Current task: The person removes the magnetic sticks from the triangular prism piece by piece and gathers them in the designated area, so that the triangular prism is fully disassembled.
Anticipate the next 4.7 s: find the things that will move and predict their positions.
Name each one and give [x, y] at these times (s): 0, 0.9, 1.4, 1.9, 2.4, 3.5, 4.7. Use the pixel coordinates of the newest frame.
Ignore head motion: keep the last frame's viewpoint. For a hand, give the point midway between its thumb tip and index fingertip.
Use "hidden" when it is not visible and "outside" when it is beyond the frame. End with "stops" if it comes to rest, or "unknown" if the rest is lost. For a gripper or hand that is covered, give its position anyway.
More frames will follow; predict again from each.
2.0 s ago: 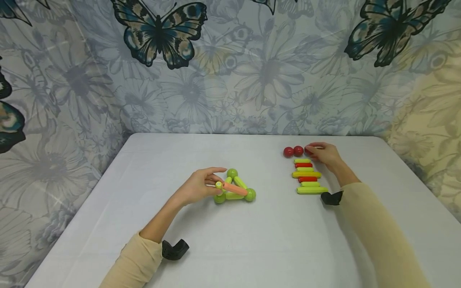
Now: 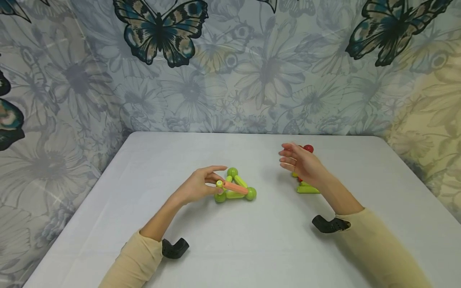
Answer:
long peach magnetic stick: [236, 188] [236, 188] [237, 189] [241, 183] [248, 172] [302, 192] [315, 196]
right hand: [293, 145] [246, 181] [242, 191] [244, 186] [251, 172] [312, 183] [331, 194]

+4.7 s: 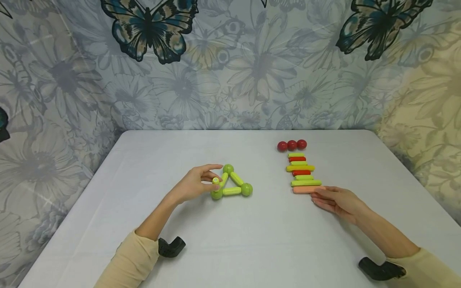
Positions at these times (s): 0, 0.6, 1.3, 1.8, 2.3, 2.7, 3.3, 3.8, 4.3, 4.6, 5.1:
short lime magnetic stick: [216, 184] [216, 184] [216, 184] [216, 184] [216, 185] [219, 181] [245, 178] [276, 183] [300, 190] [311, 195] [311, 198]
left hand: [227, 177] [227, 177] [229, 181] [228, 184] [228, 185] stops
right hand: [324, 188] [326, 187] [306, 174] [262, 177] [221, 184] [222, 180] [250, 173] [283, 178] [308, 185] [321, 189] [323, 197]

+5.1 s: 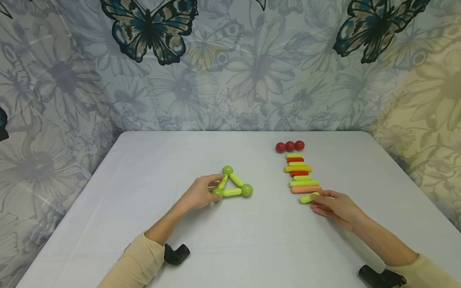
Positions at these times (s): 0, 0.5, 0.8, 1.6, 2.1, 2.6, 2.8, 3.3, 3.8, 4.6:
green magnetic ball: [247, 190] [247, 190] [247, 190] [247, 190] [247, 190] [246, 191] [246, 191] [246, 189] [250, 186] [276, 167]
right hand: [321, 197] [321, 197] [320, 196] [303, 184] [261, 185] [247, 188] [246, 188] [246, 188] [249, 181] [280, 162]

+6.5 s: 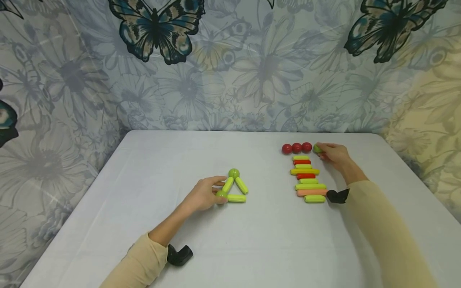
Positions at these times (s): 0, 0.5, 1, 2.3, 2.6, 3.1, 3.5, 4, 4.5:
right hand: [328, 144] [326, 143] [329, 142] [319, 145] [298, 156] [264, 174] [249, 179] [243, 180] [244, 180]

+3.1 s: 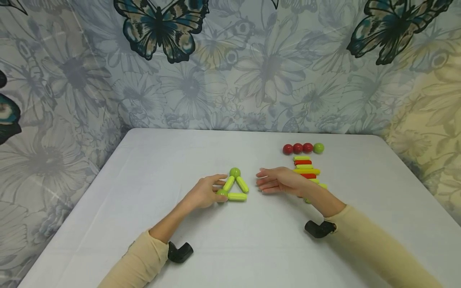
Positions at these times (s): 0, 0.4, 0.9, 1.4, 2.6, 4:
short lime magnetic stick: [242, 185] [242, 185] [242, 184] [244, 185] [287, 191] [320, 207]
right hand: [266, 174] [251, 179] [245, 179] [245, 180] [294, 185] [333, 209]

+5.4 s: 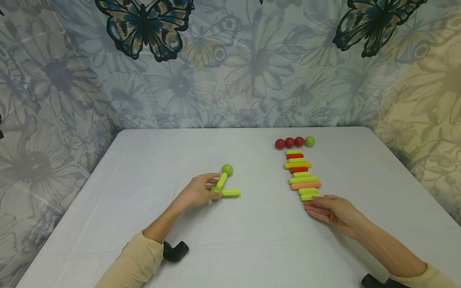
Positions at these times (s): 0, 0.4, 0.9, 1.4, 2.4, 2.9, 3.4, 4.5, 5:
short lime magnetic stick: [231, 192] [231, 192] [231, 192] [231, 192] [229, 192] [229, 193] [230, 191] [270, 190] [285, 202]
right hand: [322, 197] [319, 197] [289, 194] [266, 184] [231, 192] [232, 195] [233, 194] [275, 184] [292, 196]

